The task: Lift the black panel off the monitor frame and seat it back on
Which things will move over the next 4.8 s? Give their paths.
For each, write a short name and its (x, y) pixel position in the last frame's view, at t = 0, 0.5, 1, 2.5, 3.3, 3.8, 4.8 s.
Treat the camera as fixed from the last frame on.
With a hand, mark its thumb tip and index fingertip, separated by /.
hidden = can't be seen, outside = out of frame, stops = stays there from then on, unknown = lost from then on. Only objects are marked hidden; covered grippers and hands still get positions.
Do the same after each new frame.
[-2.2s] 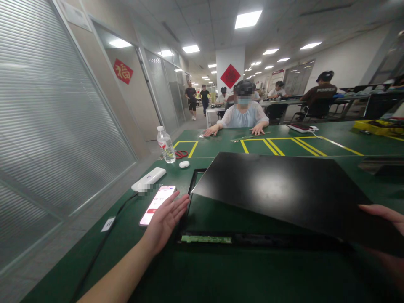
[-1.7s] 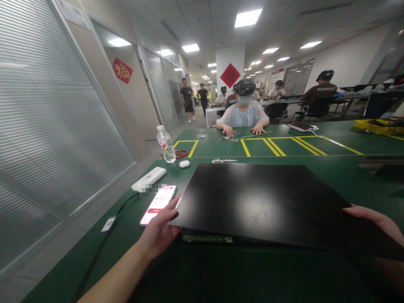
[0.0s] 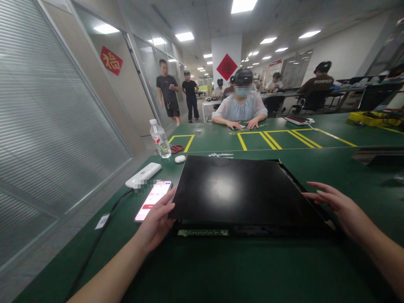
left hand: (178, 203)/(181, 187) (183, 206)/(186, 188) (184, 207)/(185, 188) (183, 213)/(186, 190) (185, 213)/(187, 190) (183, 214)/(186, 190) (188, 210)/(187, 193)
right hand: (315, 190)/(306, 185) (317, 190)/(309, 186) (312, 193)/(306, 190) (305, 196)/(302, 190) (302, 200)/(302, 196) (303, 200)/(302, 199) (304, 200)/(304, 199)

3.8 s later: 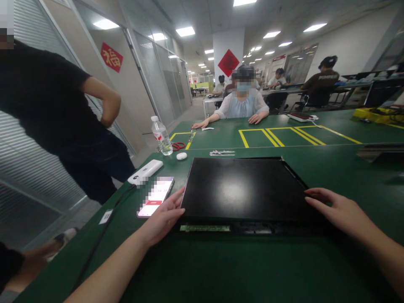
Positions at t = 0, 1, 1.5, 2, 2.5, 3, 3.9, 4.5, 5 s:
left hand: (186, 210)/(187, 186) (190, 206)/(189, 189) (189, 207)/(187, 190) (189, 211)/(190, 195) (190, 213)/(193, 200) (190, 213)/(195, 202) (189, 212)/(194, 203) (191, 217)/(194, 216) (184, 220)/(191, 216)

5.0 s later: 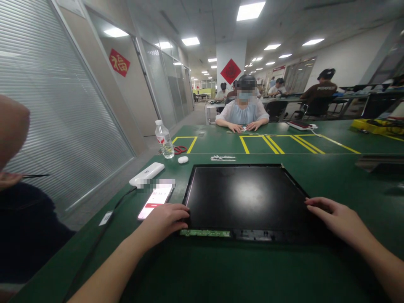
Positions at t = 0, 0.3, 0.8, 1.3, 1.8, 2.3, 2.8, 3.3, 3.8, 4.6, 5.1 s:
flat black panel: (244, 196) (244, 196) (244, 196) (245, 195) (243, 191) (244, 191) (244, 192) (245, 192) (244, 192) (245, 186) (259, 190)
left hand: (185, 224)/(191, 221) (184, 223)/(192, 223) (186, 213)/(188, 200) (183, 209)/(188, 201) (184, 203)/(186, 192) (184, 202)/(184, 192) (191, 207)/(182, 193) (193, 207)/(194, 197) (190, 207)/(196, 195) (189, 210)/(193, 194) (180, 202)/(188, 187)
right hand: (308, 205)/(306, 205) (307, 205)/(306, 204) (315, 202)/(311, 202) (313, 206)/(309, 206) (310, 206)/(308, 205) (311, 206)/(308, 206) (311, 206)/(309, 207) (310, 206)/(309, 206) (310, 206)/(308, 206) (312, 202)/(310, 196) (340, 192)/(329, 193)

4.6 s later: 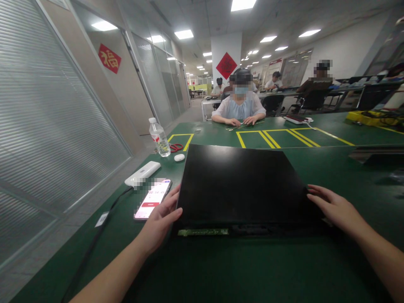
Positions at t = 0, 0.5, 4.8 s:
flat black panel: (241, 182) (255, 185) (230, 188)
left hand: (184, 208)/(188, 192) (174, 200)/(183, 185) (165, 194)/(155, 190)
right hand: (306, 194)/(305, 189) (334, 184)/(323, 186) (327, 188)/(309, 175)

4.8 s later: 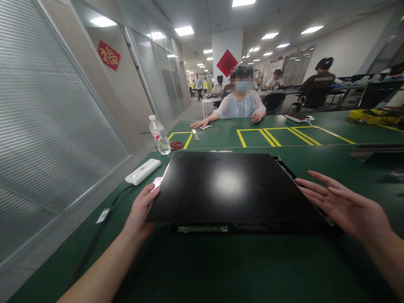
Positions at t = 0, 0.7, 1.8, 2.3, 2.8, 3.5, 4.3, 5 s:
flat black panel: (230, 185) (228, 185) (240, 187) stops
left hand: (165, 191)/(155, 187) (166, 191)/(163, 178) (185, 197)/(184, 181) (188, 197)/(185, 181) (189, 198)/(188, 183) (191, 198)/(191, 182) (191, 199)/(190, 182) (187, 198)/(186, 183)
right hand: (328, 185)/(310, 173) (325, 181)/(307, 174) (323, 182)/(311, 177) (313, 184)/(304, 178) (304, 191)/(296, 185) (292, 202)/(287, 195) stops

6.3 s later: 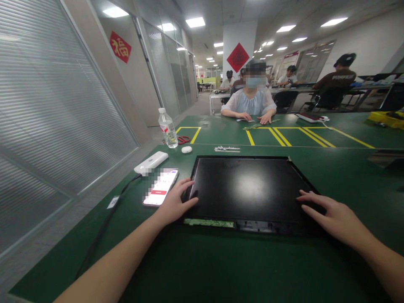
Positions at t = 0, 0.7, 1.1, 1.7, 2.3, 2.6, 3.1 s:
left hand: (196, 198)/(196, 183) (192, 214)/(198, 204) (192, 213)/(199, 210) (195, 213)/(200, 209) (190, 201)/(192, 185) (189, 199)/(191, 190) (188, 192)/(195, 184)
right hand: (301, 206)/(297, 201) (303, 204)/(295, 193) (304, 204)/(297, 195) (304, 204)/(296, 195) (315, 198)/(312, 192) (317, 198)/(314, 196) (316, 199)/(315, 199)

